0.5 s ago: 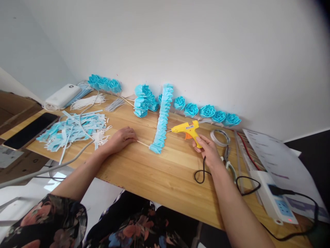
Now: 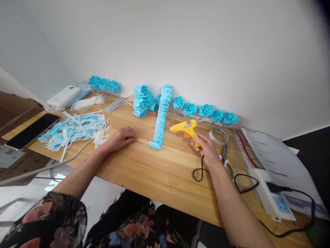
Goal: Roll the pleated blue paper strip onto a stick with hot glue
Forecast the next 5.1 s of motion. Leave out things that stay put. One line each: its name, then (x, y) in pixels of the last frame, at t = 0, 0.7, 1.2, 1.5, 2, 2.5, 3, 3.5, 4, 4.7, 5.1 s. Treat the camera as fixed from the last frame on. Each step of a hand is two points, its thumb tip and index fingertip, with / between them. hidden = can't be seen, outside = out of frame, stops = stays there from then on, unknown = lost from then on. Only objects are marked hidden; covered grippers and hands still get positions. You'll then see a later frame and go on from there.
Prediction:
yellow hot glue gun: (186, 129) (183, 130) (182, 130) (182, 131) (183, 131) (182, 131) (182, 131) (181, 132) (175, 135) (176, 136) (179, 134)
pleated blue paper strip: (161, 118) (162, 119) (161, 120) (161, 118) (162, 118) (162, 119) (161, 123) (159, 128) stops
right hand: (194, 136)/(191, 139) (191, 137)/(187, 138) (190, 138)/(186, 138) (190, 138)/(186, 138) (190, 138)/(187, 138) (191, 138)/(187, 140) (191, 138)/(187, 139) (189, 139)/(185, 138) (184, 142)/(179, 138) (184, 143)/(180, 138) (187, 142)/(182, 137)

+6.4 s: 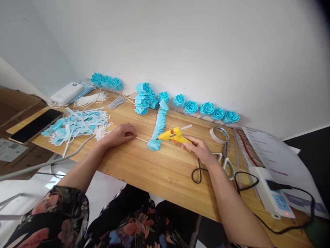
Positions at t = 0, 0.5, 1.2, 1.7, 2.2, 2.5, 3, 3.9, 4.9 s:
yellow hot glue gun: (175, 136) (174, 135) (180, 130) (181, 129) (181, 129) (177, 131) (180, 128) (181, 127) (184, 126)
right hand: (183, 143)/(178, 136) (183, 142)/(179, 137) (188, 139)/(184, 134) (189, 137)/(184, 133) (188, 137)/(185, 133) (185, 139)/(182, 135) (187, 136)/(183, 133) (190, 136)/(185, 133) (194, 134)/(190, 135)

